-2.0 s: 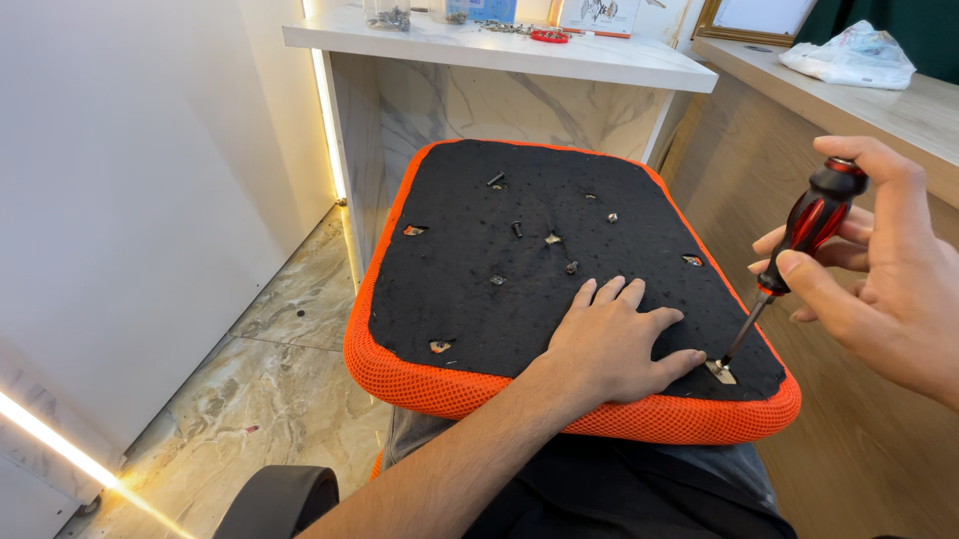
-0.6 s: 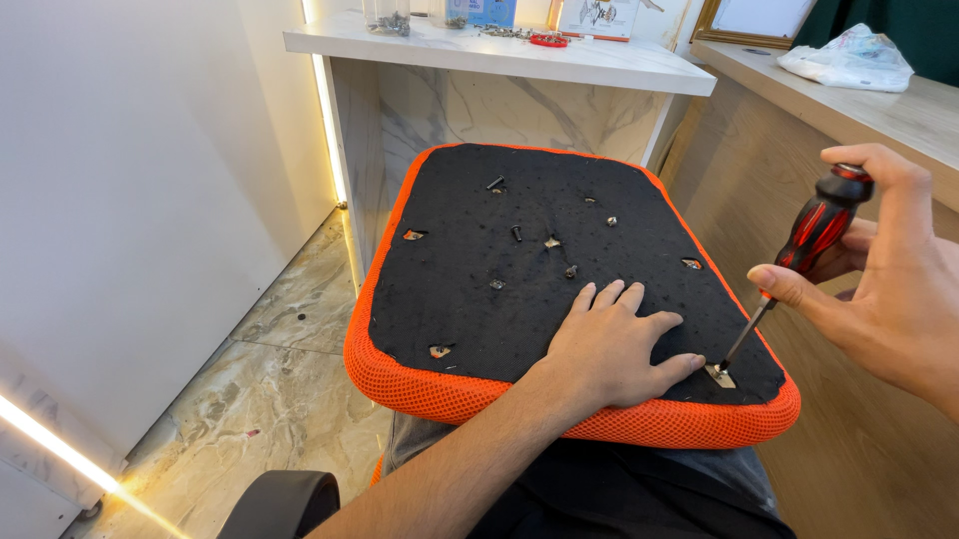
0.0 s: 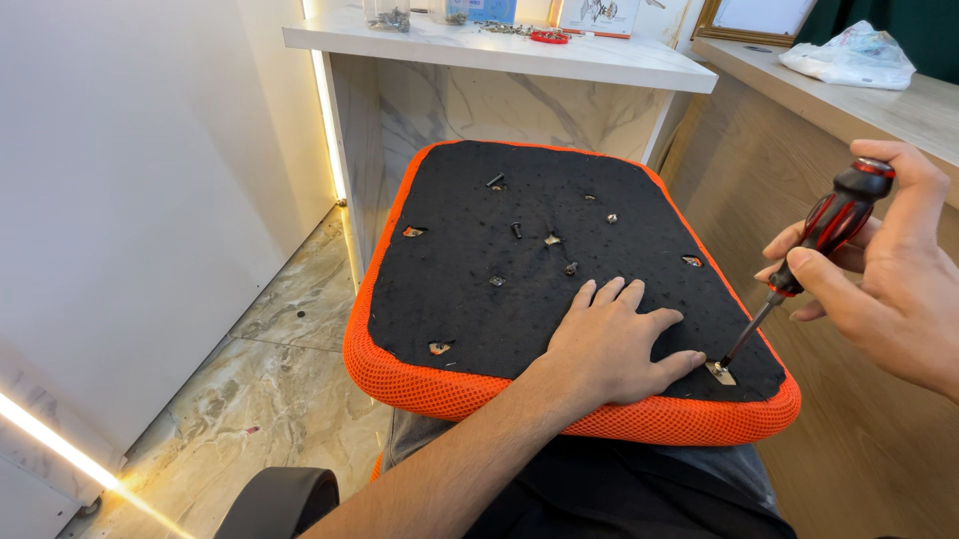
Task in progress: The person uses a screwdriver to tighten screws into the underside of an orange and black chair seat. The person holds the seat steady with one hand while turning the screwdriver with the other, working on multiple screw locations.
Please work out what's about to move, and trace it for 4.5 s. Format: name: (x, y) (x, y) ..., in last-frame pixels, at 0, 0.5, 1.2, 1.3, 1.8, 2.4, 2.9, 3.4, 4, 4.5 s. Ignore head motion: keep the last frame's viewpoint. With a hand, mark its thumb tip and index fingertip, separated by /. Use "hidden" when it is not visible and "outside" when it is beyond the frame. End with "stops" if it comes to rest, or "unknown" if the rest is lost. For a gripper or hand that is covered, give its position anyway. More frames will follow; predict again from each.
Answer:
right hand: (792, 247)/(848, 145) (769, 260)/(852, 147) (781, 247)/(833, 145) (786, 252)/(824, 149) (783, 259)/(850, 167) (783, 250)/(818, 140) (790, 255)/(840, 151) (786, 266)/(855, 167) (788, 256)/(827, 140) (775, 267)/(843, 158)

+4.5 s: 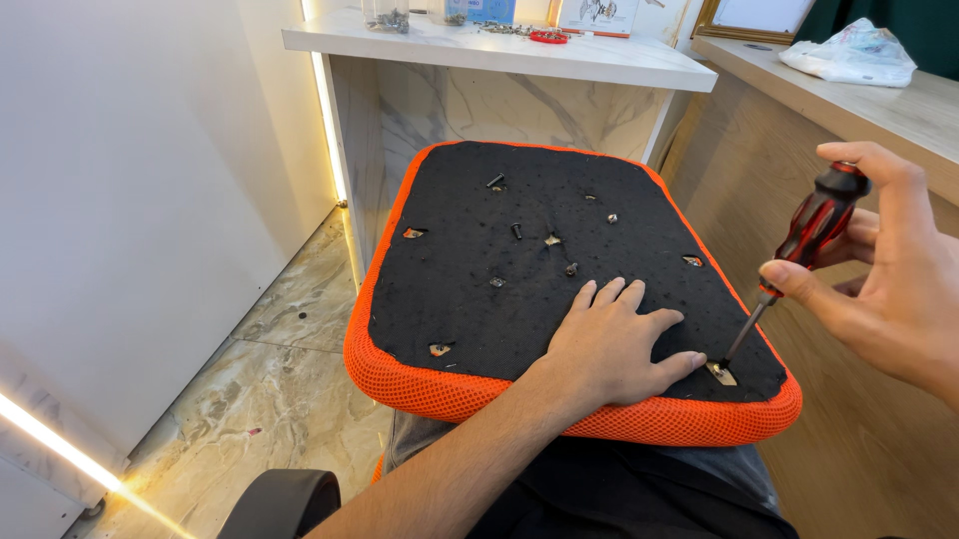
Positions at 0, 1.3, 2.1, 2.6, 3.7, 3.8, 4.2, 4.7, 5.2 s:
right hand: (773, 266)/(840, 157) (767, 255)/(843, 162) (770, 257)/(833, 167) (785, 249)/(823, 144) (787, 258)/(859, 170) (791, 240)/(842, 151) (783, 253)/(832, 158) (786, 256)/(815, 150) (772, 266)/(835, 161)

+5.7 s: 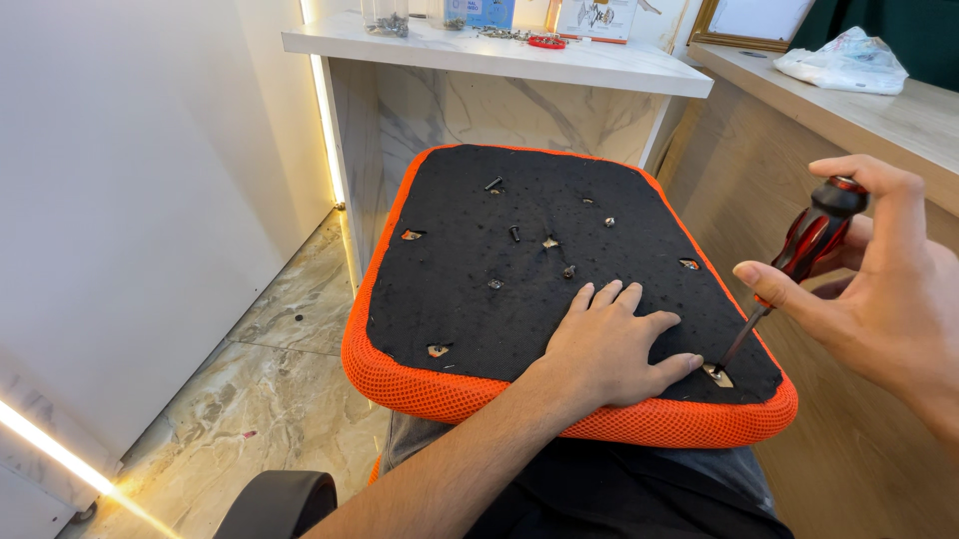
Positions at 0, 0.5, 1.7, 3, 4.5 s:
left hand: (696, 367)/(670, 321) (696, 368)/(670, 321) (711, 394)/(706, 369) (704, 384)/(707, 347) (691, 367)/(667, 329)
right hand: (763, 276)/(842, 184) (770, 259)/(839, 170) (762, 268)/(791, 165) (845, 242)/(759, 235) (814, 236)/(780, 246)

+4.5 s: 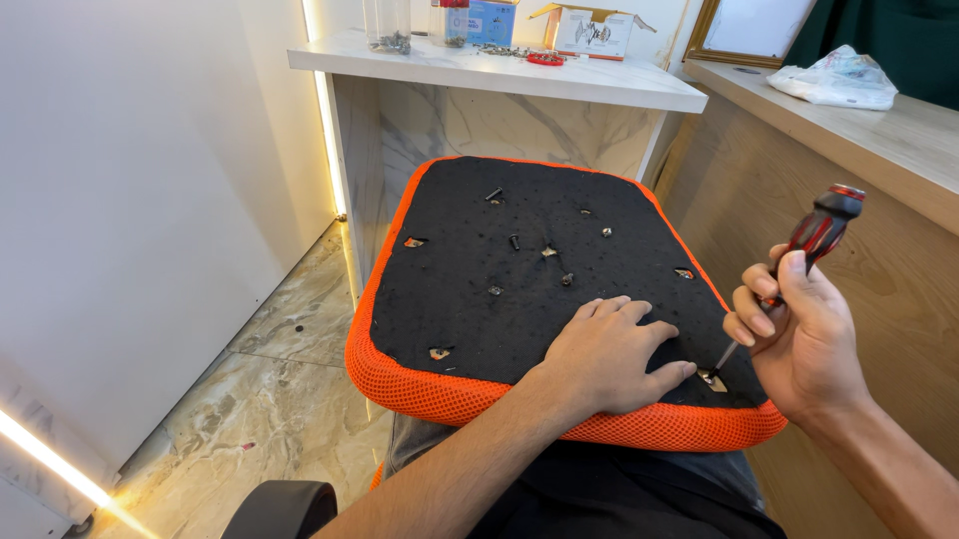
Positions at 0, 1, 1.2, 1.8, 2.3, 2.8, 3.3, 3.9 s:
red and black screwdriver: (794, 265) (783, 257) (771, 252) (780, 259) (780, 262) stops
right hand: (805, 246)/(772, 255) (822, 253)/(737, 244) (800, 255)/(747, 255) (785, 257)/(756, 257) (782, 254)/(761, 256) (807, 252)/(752, 248) (809, 258)/(745, 257) (826, 253)/(758, 264)

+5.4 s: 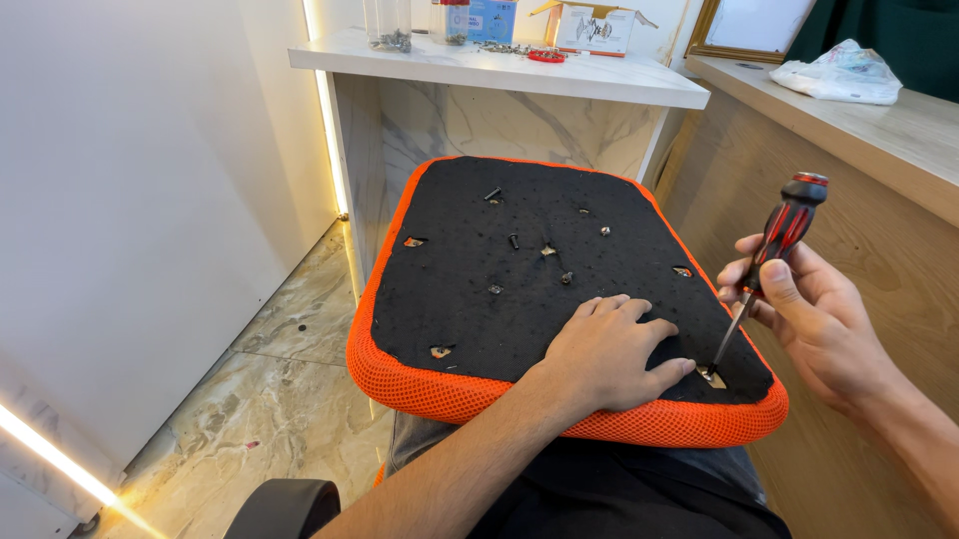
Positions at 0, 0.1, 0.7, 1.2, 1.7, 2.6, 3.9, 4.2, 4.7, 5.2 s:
red and black screwdriver: (772, 255) (775, 257) (775, 256) (762, 253) (789, 269) (805, 272) (782, 269) (785, 268) (778, 267) (773, 264)
left hand: (687, 372)/(665, 334) (686, 371)/(665, 335) (687, 370)/(664, 336) (686, 371)/(662, 338) (685, 371)/(663, 338) (696, 389)/(698, 373) stops
right hand: (769, 261)/(743, 248) (760, 272)/(748, 255) (773, 273)/(749, 237) (737, 283)/(735, 259) (838, 245)/(755, 252) (814, 261)/(829, 187) (769, 279)/(822, 201) (767, 272)/(793, 171) (767, 278)/(804, 185) (759, 290)/(819, 197)

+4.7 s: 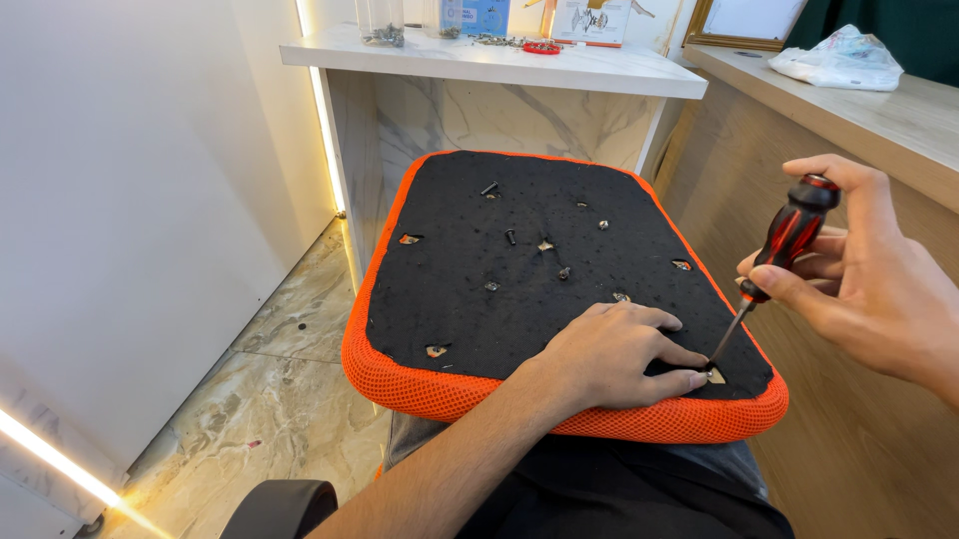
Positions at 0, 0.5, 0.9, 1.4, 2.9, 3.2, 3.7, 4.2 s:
red and black screwdriver: (778, 258) (772, 255) (770, 256) (775, 259) (771, 246) stops
left hand: (696, 387)/(698, 369) (697, 385)/(697, 363) (692, 377)/(679, 339) (684, 367)/(671, 334) stops
right hand: (766, 269)/(804, 174) (758, 281)/(819, 186) (757, 278)/(804, 183) (755, 276)/(807, 179) (786, 247)/(746, 242) (811, 245)/(724, 240) (801, 239)/(740, 241) (796, 246)/(744, 241)

